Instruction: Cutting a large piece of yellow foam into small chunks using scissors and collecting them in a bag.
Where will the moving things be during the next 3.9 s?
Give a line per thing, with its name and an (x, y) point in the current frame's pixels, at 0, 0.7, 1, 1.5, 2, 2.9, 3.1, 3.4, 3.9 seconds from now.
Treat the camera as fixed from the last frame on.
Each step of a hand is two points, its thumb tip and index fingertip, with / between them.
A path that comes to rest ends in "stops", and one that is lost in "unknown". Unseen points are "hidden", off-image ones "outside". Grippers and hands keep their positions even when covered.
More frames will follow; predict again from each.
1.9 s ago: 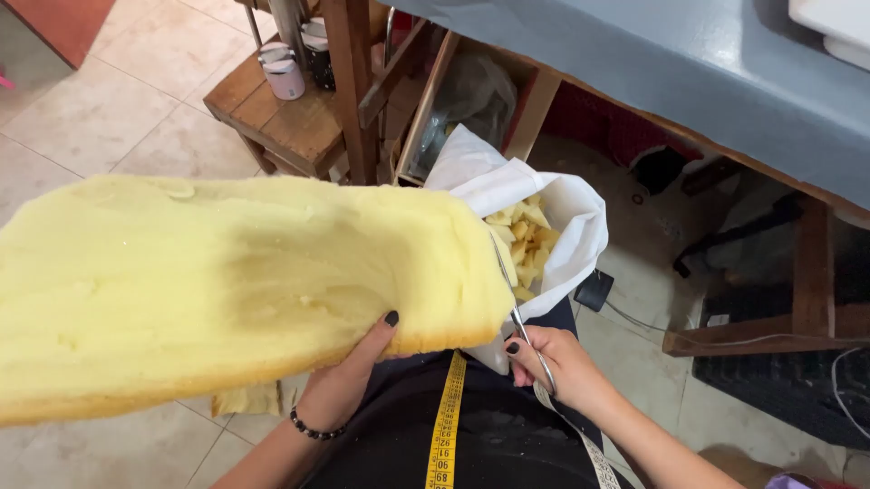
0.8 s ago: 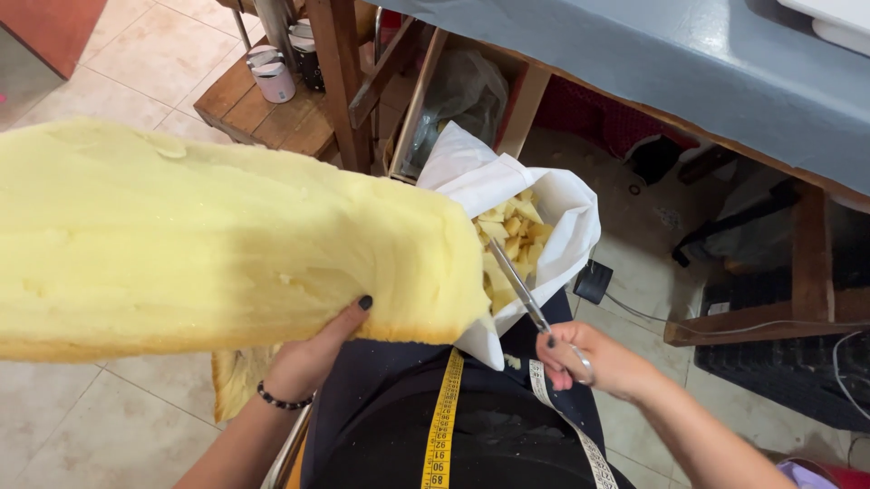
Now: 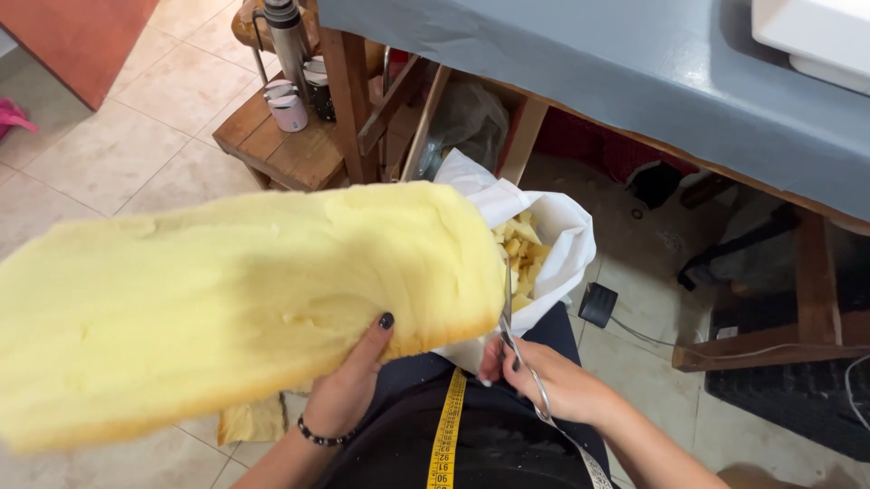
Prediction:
large yellow foam slab: (238, 307) (232, 320) (242, 345) (236, 323) (241, 312) (386, 126) (471, 117) (479, 125) (491, 109)
metal scissors: (508, 330) (516, 339) (505, 334) (502, 332) (501, 333) (593, 299) (581, 281) (594, 272) (614, 262)
left hand: (385, 321)/(379, 318) (374, 313)/(373, 316) (400, 328)/(386, 298) (391, 324)/(386, 320) (392, 322)/(376, 326) (452, 233)/(464, 217) (414, 179)/(473, 207) (463, 216)/(473, 180) (472, 203)/(496, 175)
right hand: (504, 351)/(494, 378) (515, 354)/(508, 390) (494, 348)/(494, 387) (498, 356)/(507, 402) (501, 341)/(517, 392) (601, 352)/(643, 319) (598, 324)/(643, 294) (615, 310)/(663, 277) (636, 305)/(663, 279)

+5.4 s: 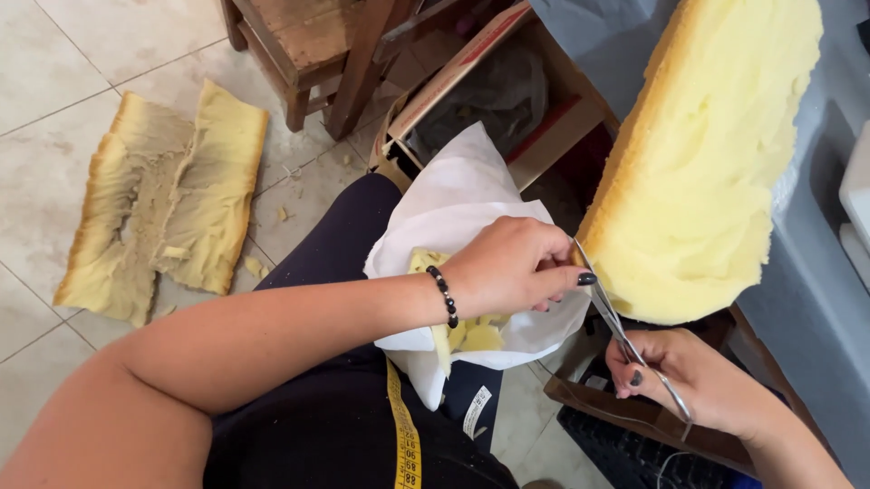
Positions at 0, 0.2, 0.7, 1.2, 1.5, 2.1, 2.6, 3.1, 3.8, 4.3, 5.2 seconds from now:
large yellow foam slab: (714, 143) (710, 148) (704, 146) (702, 145) (723, 119) (727, 162) (407, 81) (325, 156) (202, 67) (268, 78) (456, 110)
metal scissors: (612, 319) (604, 326) (605, 320) (640, 311) (652, 343) outside (620, 301) (583, 333) (502, 414) (505, 397) (523, 358)
left hand: (594, 278)/(557, 292) (579, 286)/(563, 309) (561, 291)/(544, 311) (594, 240)/(563, 171) (660, 164)/(612, 143) (482, 132)/(514, 194) (189, 141)/(142, 173) (379, 272)/(388, 198) (337, 324)/(366, 274) (365, 338)/(406, 292) (411, 334)/(447, 288)
right hand: (627, 367)/(630, 389) (613, 362)/(614, 383) (613, 370)/(625, 395) (634, 355)/(646, 372) (656, 408)/(643, 409) outside/(792, 348) (562, 290)/(565, 273) (493, 365)/(500, 343) (467, 472)/(517, 460) (466, 459)/(517, 428) (487, 399)/(528, 410)

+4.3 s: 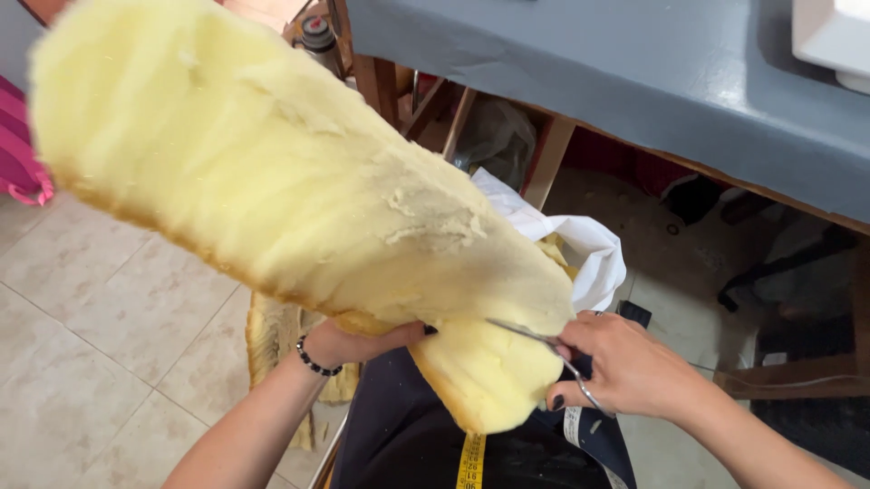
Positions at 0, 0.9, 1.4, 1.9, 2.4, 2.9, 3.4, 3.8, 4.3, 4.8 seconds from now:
large yellow foam slab: (292, 197) (377, 161) (430, 126) (571, 146) (632, 81) outside (613, 15) (617, 8) outside (643, 25)
metal scissors: (555, 345) (549, 305) (680, 341) (639, 327) (636, 248) (684, 64) (646, 91) (740, 91) (632, 1) (626, 259)
small yellow foam piece: hidden hidden hidden hidden hidden hidden hidden (533, 68) (528, 103) (488, 285)
left hand: (421, 334)/(438, 294) (439, 310)/(454, 273) (381, 152)/(353, 80) (542, 161)/(555, 59) (618, 90)/outside (620, 74)/(622, 17) (598, 77)/(601, 70) (567, 76)/(591, 72) (558, 97)/(572, 98) (495, 279)/(495, 250)
right hand: (541, 404)/(581, 369) (533, 348)/(577, 347) (709, 402)/(693, 389) (629, 371)/(637, 340) (638, 289)/(675, 294) (684, 79)/(698, 129) (644, 108)/(674, 136) (763, 108)/(794, 134) (622, 30)/(629, 30) (647, 302)/(604, 321)

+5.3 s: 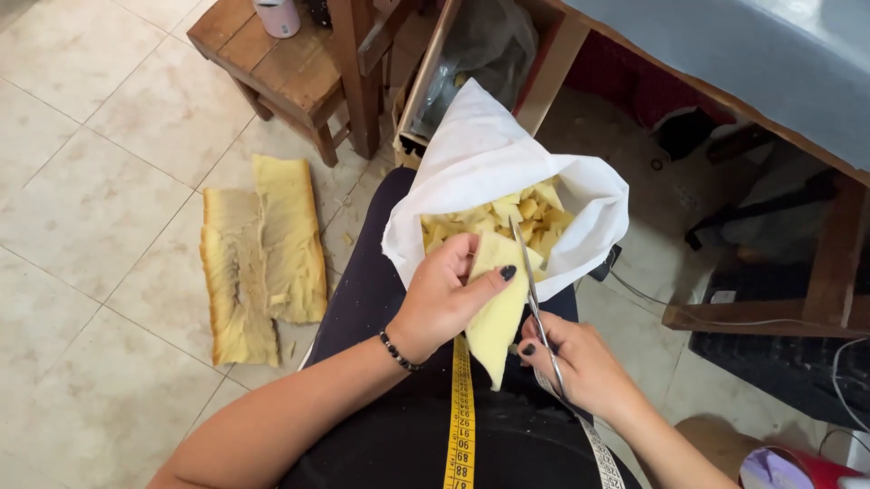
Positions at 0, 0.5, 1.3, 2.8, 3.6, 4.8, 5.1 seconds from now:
metal scissors: (536, 307) (537, 296) (540, 301) (514, 308) (580, 298) (545, 312) (537, 309)
small yellow foam piece: (495, 302) (474, 284) (477, 288) (411, 252) (476, 277) (479, 280) (486, 293)
left hand: (509, 274)/(505, 254) (488, 258)/(486, 253) (501, 275)/(500, 256) (407, 240)/(429, 199) (490, 271)/(494, 258) (488, 275)/(489, 247) (503, 277)/(498, 261)
right hand: (522, 343)/(534, 355) (541, 338)/(545, 363) (533, 334)/(549, 365) (501, 330)/(505, 292) (577, 343)/(559, 333) (553, 358)/(561, 369) (527, 346)/(547, 358)

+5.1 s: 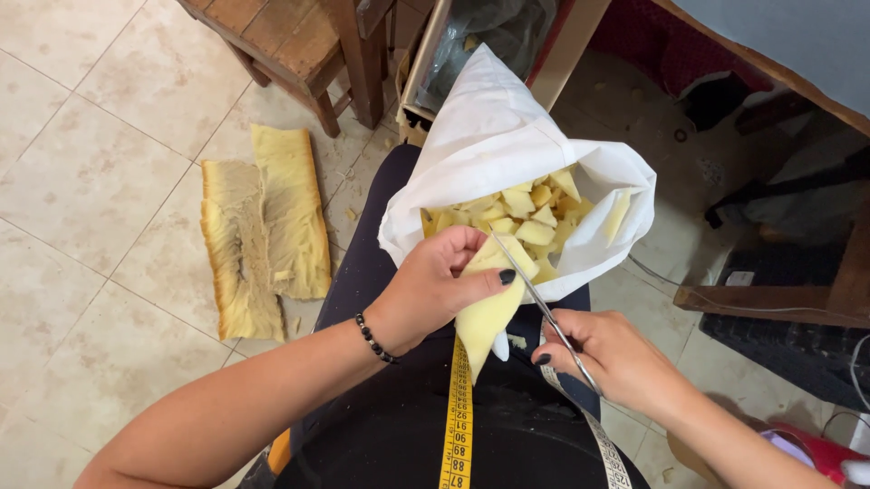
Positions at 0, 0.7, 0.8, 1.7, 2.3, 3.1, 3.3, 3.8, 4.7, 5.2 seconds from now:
small yellow foam piece: (489, 296) (468, 282) (482, 291) (482, 285) (471, 272) (477, 273) (493, 281) (474, 275) (481, 277) (478, 266)
left hand: (509, 280)/(504, 260) (475, 277)/(464, 242) (490, 283)/(466, 254) (483, 293)/(473, 263) (468, 272)/(464, 234) (474, 281)/(461, 242) (495, 286)/(481, 255) (474, 281)/(470, 245) (476, 287)/(475, 256) (469, 284)/(460, 255)
right hand: (533, 351)/(553, 361) (558, 365)/(575, 367) (544, 355)/(556, 357) (537, 356)/(556, 360) (560, 354)/(561, 366) (558, 345)/(563, 368) (534, 356)/(547, 365) (531, 346)/(544, 367) (535, 338)/(541, 362) (545, 361)/(565, 367)

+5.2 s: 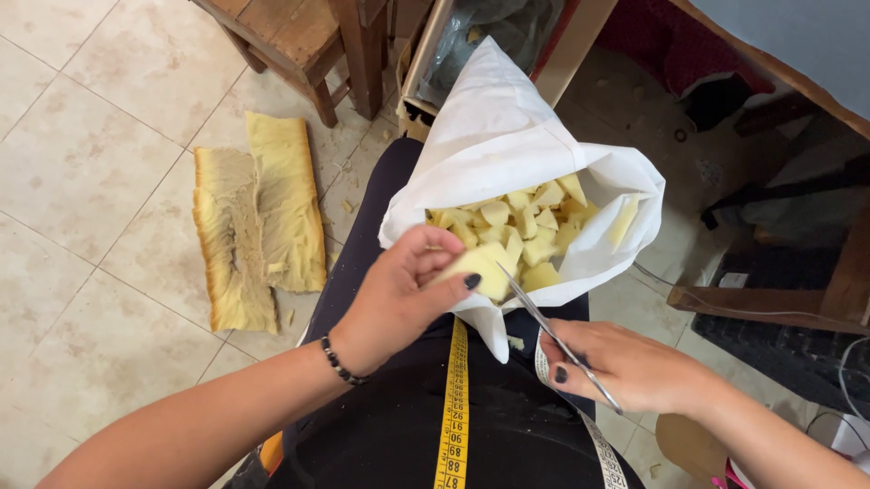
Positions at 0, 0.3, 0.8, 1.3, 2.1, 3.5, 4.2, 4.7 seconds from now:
metal scissors: (541, 321) (530, 304) (539, 318) (533, 304) (526, 304) (711, 268) (680, 271) (685, 246)
white fabric bag of foam chunks: (519, 186) (519, 186) (519, 186) (519, 186) (519, 186) (536, 190) (526, 197) (520, 227)
left hand: (472, 288)/(464, 258) (482, 284)/(472, 259) (475, 278)/(462, 256) (476, 289)/(468, 268) (475, 277)/(475, 270) (509, 220)/(545, 190) (496, 246)/(508, 233) (625, 153)/(624, 167)
right hand: (548, 367)/(566, 373) (530, 342)/(542, 363) (542, 366)/(558, 377) (533, 343)/(535, 367) (532, 352)/(555, 374) (628, 294)/(633, 307) (622, 297)/(625, 303) (628, 269)/(622, 276)

